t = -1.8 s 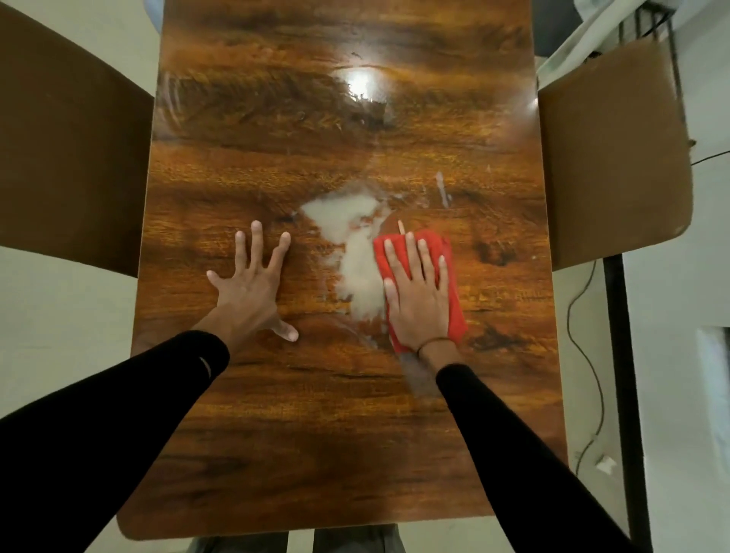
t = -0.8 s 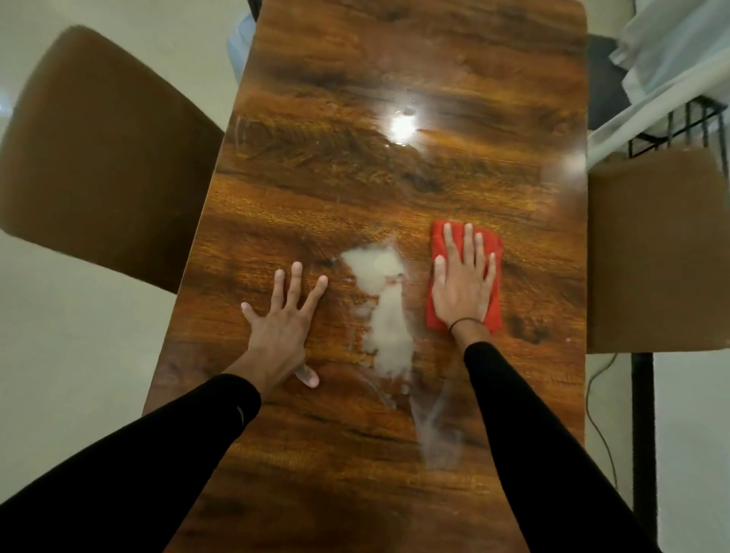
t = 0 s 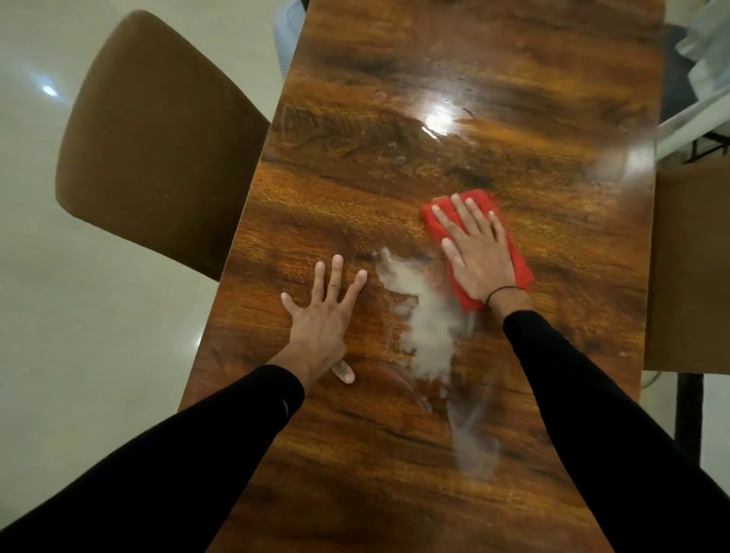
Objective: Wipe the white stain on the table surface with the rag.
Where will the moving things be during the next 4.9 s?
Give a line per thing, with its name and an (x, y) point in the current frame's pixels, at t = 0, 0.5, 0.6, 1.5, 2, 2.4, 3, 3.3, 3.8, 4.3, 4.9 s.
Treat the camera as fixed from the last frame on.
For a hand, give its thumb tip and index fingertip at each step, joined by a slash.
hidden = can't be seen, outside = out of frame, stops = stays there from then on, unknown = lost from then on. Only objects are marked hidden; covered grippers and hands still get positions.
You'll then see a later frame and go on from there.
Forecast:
red rag: (476, 249) (389, 208) (403, 234) (388, 212) (389, 155) (390, 221) (380, 240) (422, 228) (377, 296) (412, 268) (486, 281)
left hand: (351, 381)/(356, 268) (348, 380)/(355, 270) (350, 379)/(354, 269) (348, 329)/(331, 251) (323, 288)/(306, 189) (321, 291)/(304, 191) (320, 292)/(300, 193) (319, 291)/(299, 194) (323, 293)/(297, 207) (345, 370)/(331, 260) (346, 372)/(333, 260)
right hand: (445, 238)/(436, 203) (355, 212)/(334, 181) (370, 239)/(348, 209) (354, 219)/(334, 189) (352, 145)/(347, 113) (355, 227)/(336, 198) (343, 245)/(324, 213) (388, 220)/(373, 190) (342, 295)/(324, 262) (373, 259)/(369, 221) (453, 263)/(454, 226)

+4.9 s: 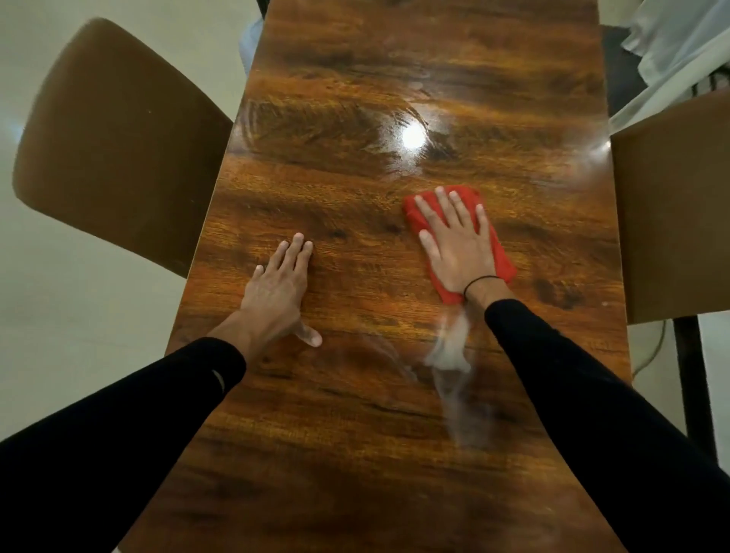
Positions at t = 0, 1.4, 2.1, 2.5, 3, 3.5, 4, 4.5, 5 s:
red rag: (459, 243) (405, 309) (325, 340) (366, 361) (283, 317) (417, 312) (430, 368) (531, 378) (465, 447)
left hand: (325, 347)/(303, 235) (322, 349)/(302, 242) (233, 373)/(229, 343) (252, 410)/(249, 385) (187, 424)/(193, 398) (238, 419)/(243, 391) (335, 373)/(342, 358) (368, 391)/(360, 355) (369, 390)/(359, 354)
right hand: (423, 228)/(421, 193) (368, 311)/(351, 274) (278, 351)/(258, 314) (330, 380)/(299, 350) (242, 332)/(214, 302) (377, 302)/(368, 264) (395, 344)/(409, 302) (500, 351)/(510, 312) (425, 427)/(437, 381)

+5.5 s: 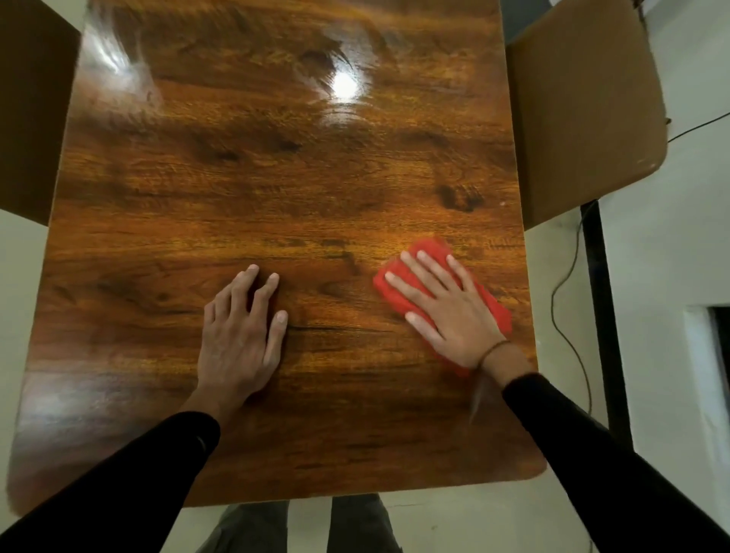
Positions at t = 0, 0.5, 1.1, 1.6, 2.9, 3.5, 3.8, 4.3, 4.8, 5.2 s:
red rag: (443, 303) (377, 342) (390, 225) (422, 341) (316, 439) (434, 348) (455, 448) (497, 317) (512, 342) (479, 164)
left hand: (279, 312)/(268, 280) (278, 310)/(268, 279) (277, 309)/(266, 278) (278, 306)/(255, 268) (126, 472)/(166, 431) (298, 457)/(320, 433) (307, 434)/(323, 407) (429, 397)/(438, 375) (425, 305)/(417, 291) (445, 293)/(415, 282)
right hand: (406, 308)/(391, 269) (337, 354)/(327, 307) (352, 213)/(349, 173) (388, 369)/(362, 331) (277, 480)/(238, 444) (393, 347)/(379, 304) (423, 480)/(392, 448) (466, 328)/(442, 290) (486, 367)/(456, 338) (448, 166)/(428, 135)

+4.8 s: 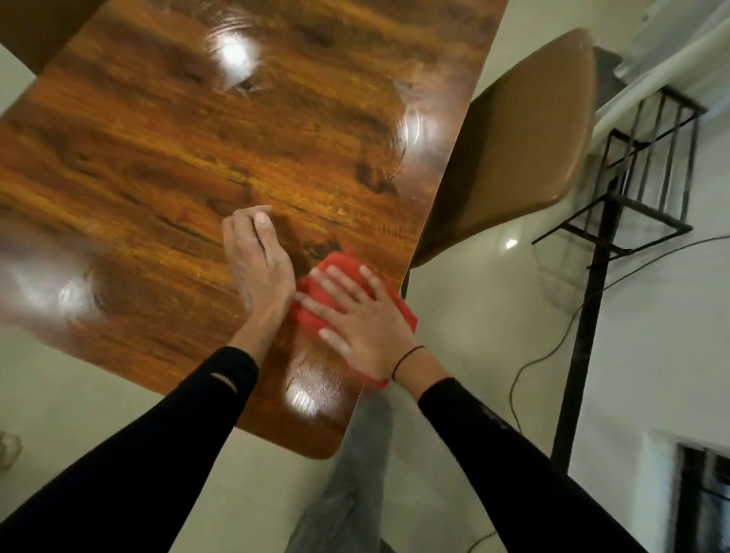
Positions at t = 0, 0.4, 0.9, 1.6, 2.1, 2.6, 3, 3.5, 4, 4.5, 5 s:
red rag: (355, 317) (404, 155) (399, 175) (402, 94) (433, 24) (428, 52) outside (459, 9) outside outside outside
left hand: (253, 221)/(266, 217) (314, 247)/(297, 232) (319, 247)/(296, 236) (340, 112)/(317, 102) (342, 111)/(314, 103) (360, 101)/(332, 94) (402, 44)/(375, 36) (404, 43)/(375, 37) (406, 45)/(373, 41) outside/(364, 0) outside/(356, 0)
right hand: (316, 327)/(300, 287) (369, 144)/(366, 115) (372, 197)/(349, 164) (379, 120)/(353, 91) (403, 28)/(389, 6) (412, 80)/(382, 59) outside (446, 32)/(417, 13) outside outside outside

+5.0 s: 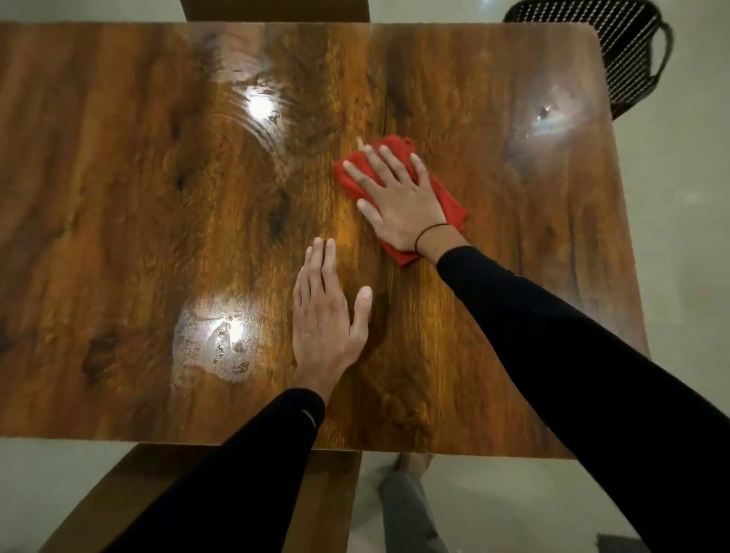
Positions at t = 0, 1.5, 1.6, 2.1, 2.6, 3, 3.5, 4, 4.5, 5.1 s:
red rag: (399, 198) (510, 315) (495, 330) (624, 369) (615, 365) (603, 227) (608, 232) (537, 129) (560, 64) (548, 74)
left hand: (361, 283)/(326, 244) (371, 289)/(346, 253) (370, 290)/(345, 255) (537, 313)/(529, 277) (535, 312)/(513, 266) (534, 314)/(503, 266) (497, 231)/(464, 199) (466, 169)/(422, 126) stops
right hand: (358, 196)/(348, 155) (471, 291)/(487, 250) (460, 298)/(492, 260) (585, 342)/(595, 298) (565, 364)/(561, 314) (566, 206)/(579, 166) (568, 215)/(573, 177) (498, 128)/(493, 90) (523, 50)/(532, 14) (514, 70)/(509, 34)

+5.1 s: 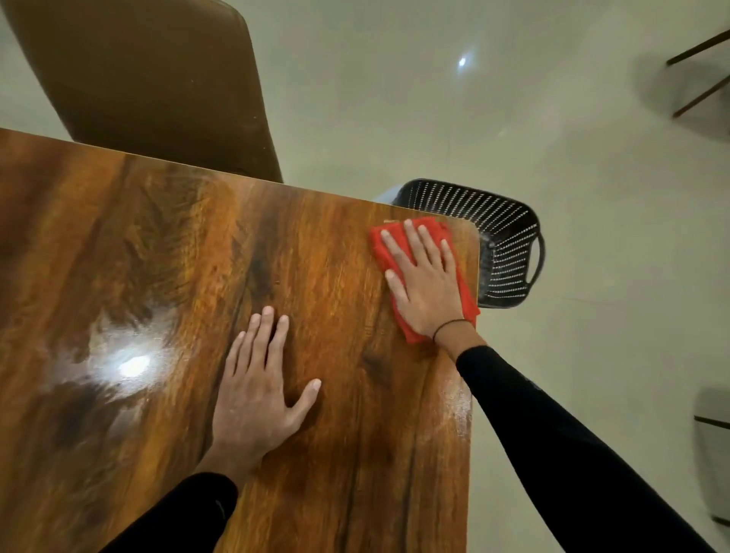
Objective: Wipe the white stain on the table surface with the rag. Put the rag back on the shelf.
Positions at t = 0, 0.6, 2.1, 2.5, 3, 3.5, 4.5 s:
red rag: (422, 278) (443, 297) (292, 405) outside (259, 494) (249, 537) outside
left hand: (314, 375)/(277, 317) (315, 377)/(276, 319) (203, 363)/(172, 333) outside outside outside outside
right hand: (390, 266)/(391, 226) (422, 267)/(460, 246) (248, 420)/(221, 387) outside (244, 478)/(226, 451) outside outside

